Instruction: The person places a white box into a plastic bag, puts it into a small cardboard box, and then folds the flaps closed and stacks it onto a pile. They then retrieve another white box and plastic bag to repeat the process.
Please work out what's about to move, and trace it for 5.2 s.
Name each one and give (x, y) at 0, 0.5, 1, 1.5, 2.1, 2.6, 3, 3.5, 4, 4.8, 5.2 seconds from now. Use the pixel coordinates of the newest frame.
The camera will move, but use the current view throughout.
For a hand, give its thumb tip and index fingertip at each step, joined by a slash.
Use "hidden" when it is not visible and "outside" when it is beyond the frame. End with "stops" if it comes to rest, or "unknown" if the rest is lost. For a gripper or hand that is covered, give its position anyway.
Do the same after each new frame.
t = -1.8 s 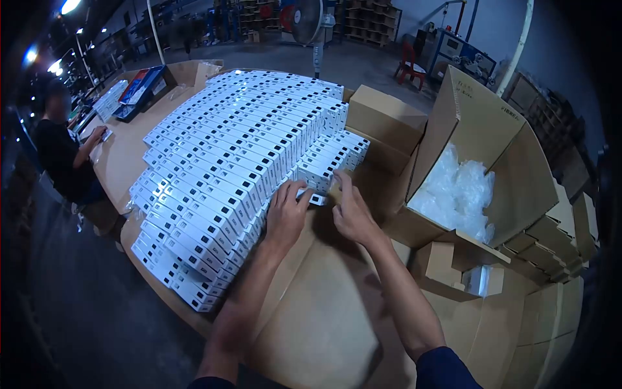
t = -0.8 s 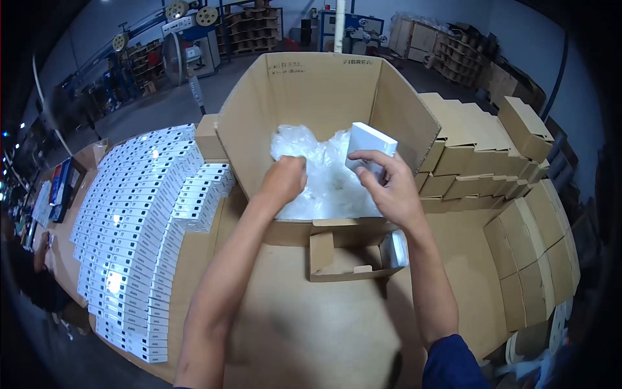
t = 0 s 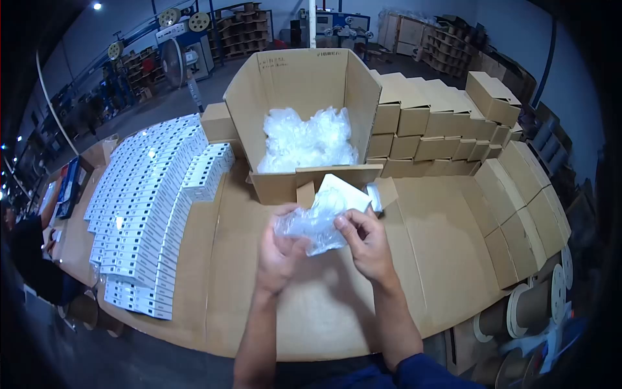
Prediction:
small white box: (342, 199) (363, 252) (360, 258) (354, 260) (353, 265) (364, 262) (376, 259) (352, 276) (332, 275) (319, 284) (322, 292)
clear plastic bag: (311, 226) (328, 273) (334, 284) (340, 284) (323, 286) (316, 285) (322, 293) (327, 301) (328, 295) (321, 299) (321, 300)
left hand: (297, 226)/(294, 210) (271, 269)/(260, 263) (316, 278)/(307, 275) (337, 293)/(336, 284) (298, 261)/(282, 240) (330, 295)/(319, 278) (335, 307)/(325, 286) (338, 309)/(322, 287) (333, 308)/(323, 289) (295, 289)/(308, 280) (293, 288)/(301, 281)
right hand: (336, 220)/(334, 226) (358, 271)/(355, 275) (354, 278)/(354, 279) (345, 284)/(349, 281) (349, 287)/(349, 283) (362, 279)/(358, 274) (378, 275)/(379, 274) (345, 304)/(354, 291) (336, 293)/(335, 279) (328, 292)/(330, 279) (334, 295)/(332, 288)

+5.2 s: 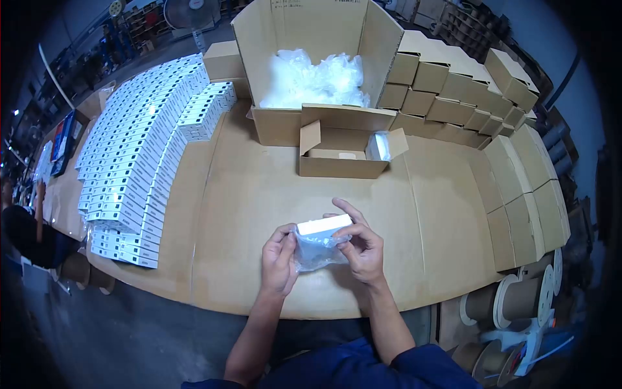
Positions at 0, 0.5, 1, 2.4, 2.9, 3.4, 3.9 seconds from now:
small white box: (322, 240) (314, 245) (316, 253) (325, 240) (325, 246) stops
clear plastic bag: (320, 249) (314, 249) (316, 254) (326, 235) (326, 241) (329, 241) (327, 249)
left hand: (289, 233)/(298, 226) (289, 230)/(297, 226) (306, 234)/(307, 237) (300, 221)/(310, 227) (309, 226)/(298, 208) (319, 254)/(331, 234) (317, 255)/(320, 238)
right hand: (335, 243)/(334, 235) (328, 243)/(325, 238) (327, 247)/(325, 242) (352, 244)/(352, 227) (332, 254)/(333, 235) (337, 254)/(340, 235) (346, 257)/(343, 246)

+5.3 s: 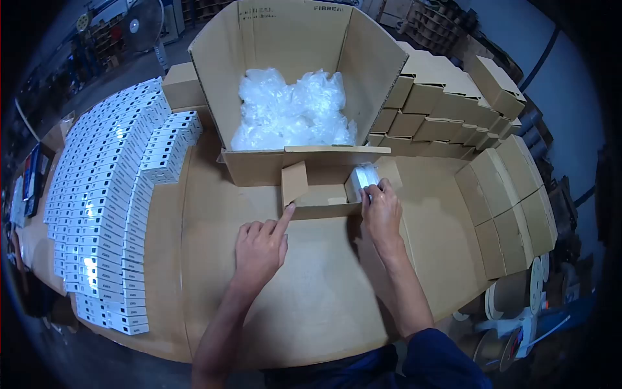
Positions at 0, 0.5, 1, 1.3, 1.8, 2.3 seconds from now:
small white box: hidden (153, 171) (153, 171) (152, 168) (205, 179) (346, 85)
left hand: (283, 238)/(290, 206) (201, 235)/(178, 199) (158, 191)/(148, 169) (153, 188)/(151, 172) (195, 217)/(196, 198) (263, 135)/(268, 130)
right hand: (364, 191)/(368, 192) (286, 226)/(299, 182) (180, 179)/(170, 145) (180, 179)/(169, 145) (211, 179)/(199, 174) (339, 103)/(331, 96)

